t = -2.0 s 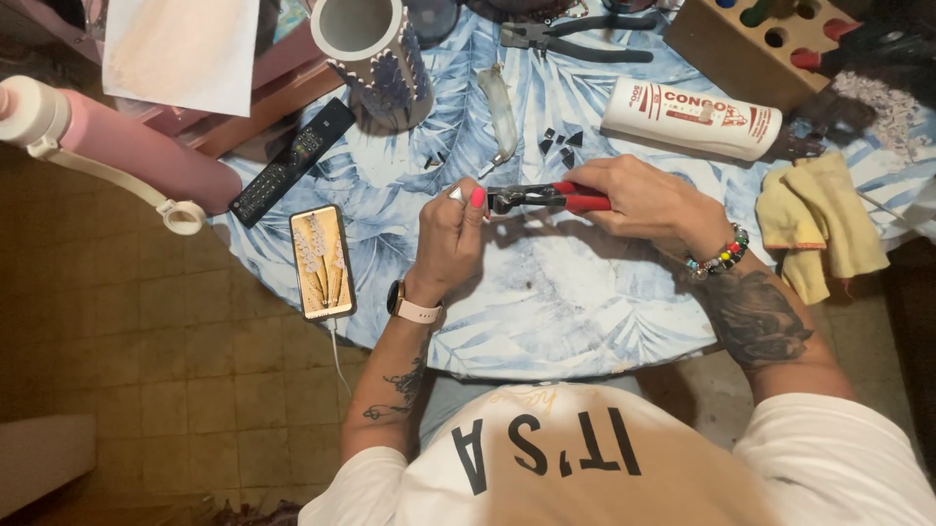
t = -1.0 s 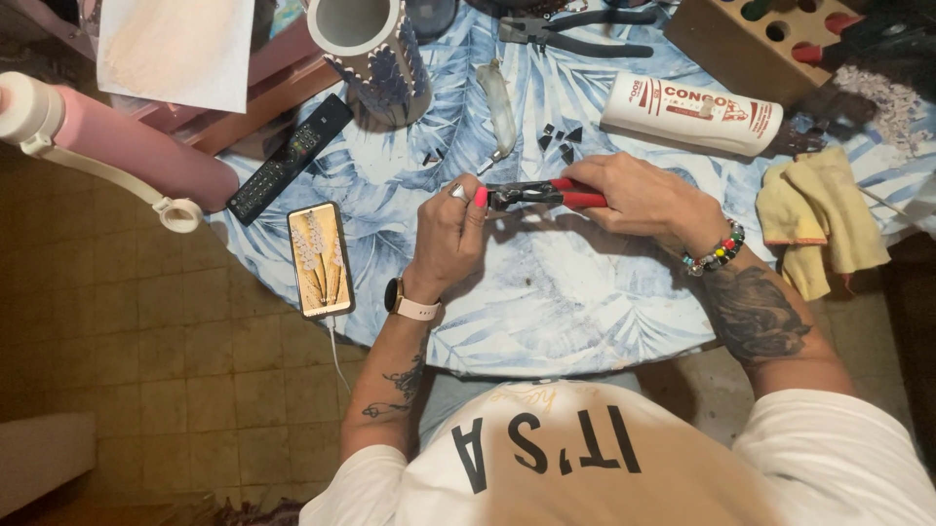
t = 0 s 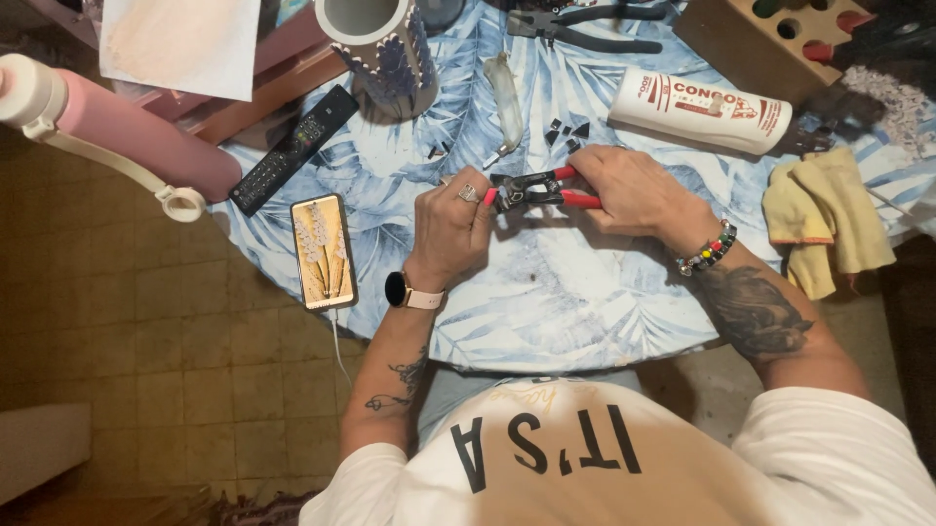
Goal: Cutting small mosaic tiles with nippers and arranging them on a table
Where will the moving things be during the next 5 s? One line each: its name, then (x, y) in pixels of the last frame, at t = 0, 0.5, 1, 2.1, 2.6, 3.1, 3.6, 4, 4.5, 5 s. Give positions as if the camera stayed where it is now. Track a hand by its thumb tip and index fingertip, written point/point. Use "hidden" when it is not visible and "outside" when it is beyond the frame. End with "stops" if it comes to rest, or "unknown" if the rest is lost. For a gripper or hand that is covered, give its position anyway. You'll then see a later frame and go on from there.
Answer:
red-handled tile nippers: (544, 188) (550, 191) (551, 190) (558, 181) (627, 119) (703, 83) (699, 76) (679, 66) (664, 63) (657, 71)
small black mosaic tile: (496, 193) (503, 198) (502, 194) hidden hidden (442, 144) stops
left hand: (492, 193)/(485, 205) (500, 204)/(493, 213) (489, 194)/(492, 212) (494, 190)/(498, 218) (418, 175)/(437, 148) (518, 210)/(516, 208) (535, 173)/(532, 158) (539, 117)/(538, 101) (534, 117)/(536, 116) (562, 128)/(561, 121)
right hand: (577, 203)/(572, 172) (575, 199)/(583, 184) (585, 201)/(573, 179) (586, 202)/(574, 168) (614, 154)/(595, 147) (659, 111)/(632, 110) (660, 102)/(634, 102) (644, 90)/(624, 99) (636, 93)/(615, 100) (631, 97)/(610, 109)

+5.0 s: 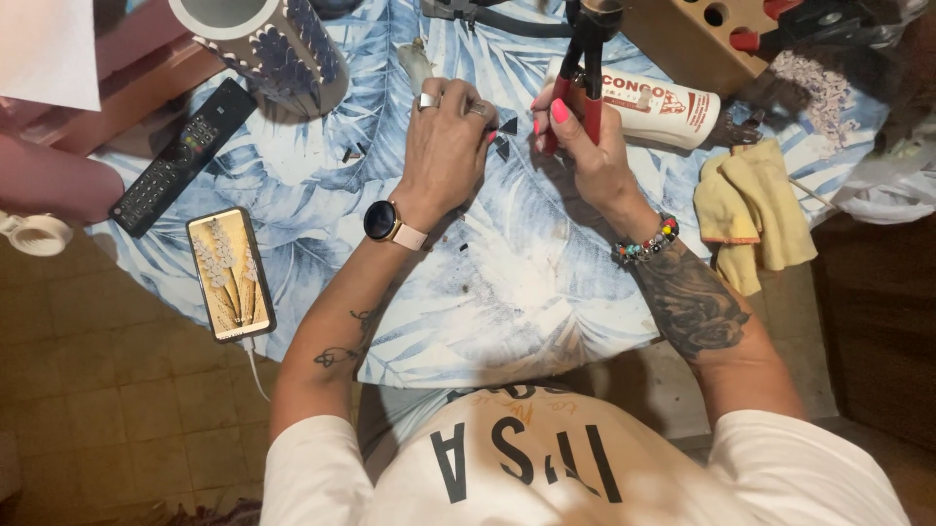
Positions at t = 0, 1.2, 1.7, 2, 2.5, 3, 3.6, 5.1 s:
red-handled tile nippers: (581, 76) (500, 168) (501, 181) (501, 171) (498, 169) (498, 178) (514, 179) (488, 184)
small black mosaic tile: (490, 136) (413, 177) (425, 189) (406, 171) (413, 169) (420, 190) (469, 196) (413, 188)
left hand: (490, 129)/(488, 122) (411, 186)/(408, 172) (418, 194)/(416, 183) (404, 178)/(400, 165) (403, 175)/(399, 167) (422, 194)/(413, 179) (471, 200)/(454, 176) (400, 181)/(407, 204)
right hand: (553, 106)/(534, 116) (527, 198)/(519, 170) (531, 206)/(513, 173) (529, 203)/(512, 166) (523, 199)/(508, 164) (526, 205)/(507, 176) (460, 219)/(486, 196) (519, 212)/(504, 172)

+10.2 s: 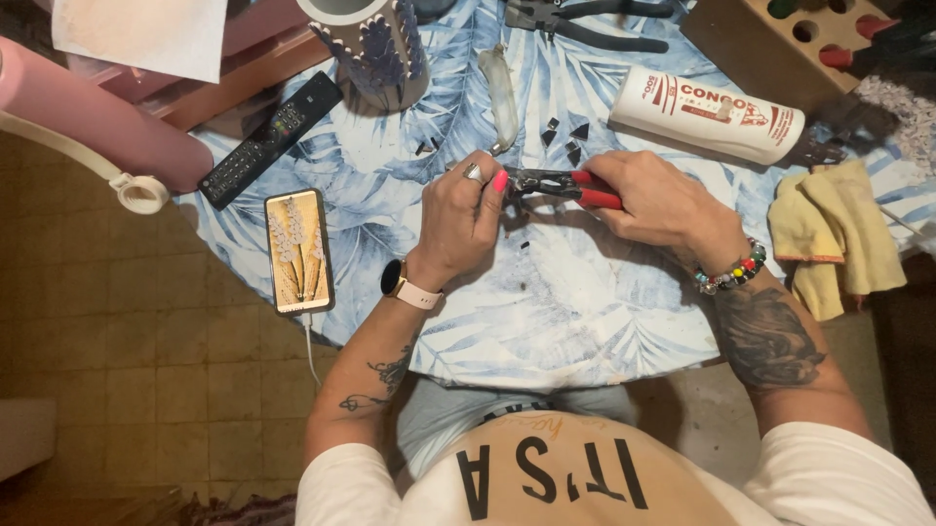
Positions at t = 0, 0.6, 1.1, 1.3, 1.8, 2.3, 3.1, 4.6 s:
red-handled tile nippers: (563, 186) (565, 186) (565, 187) (564, 186) (565, 187) (563, 188) (565, 186) (575, 154)
left hand: (499, 175)/(500, 194) (497, 174)/(498, 194) (498, 175)/(499, 195) (499, 174)/(499, 196) (497, 179)/(499, 199) (495, 187)/(495, 207) (494, 177)/(497, 200) (455, 166)/(452, 164)
right hand: (590, 209)/(584, 182) (592, 210)/(592, 190) (593, 210)/(588, 188) (593, 210)/(586, 184) (592, 212)/(592, 183) (587, 204)/(589, 181) (590, 211)/(579, 178) (597, 179)/(595, 163)

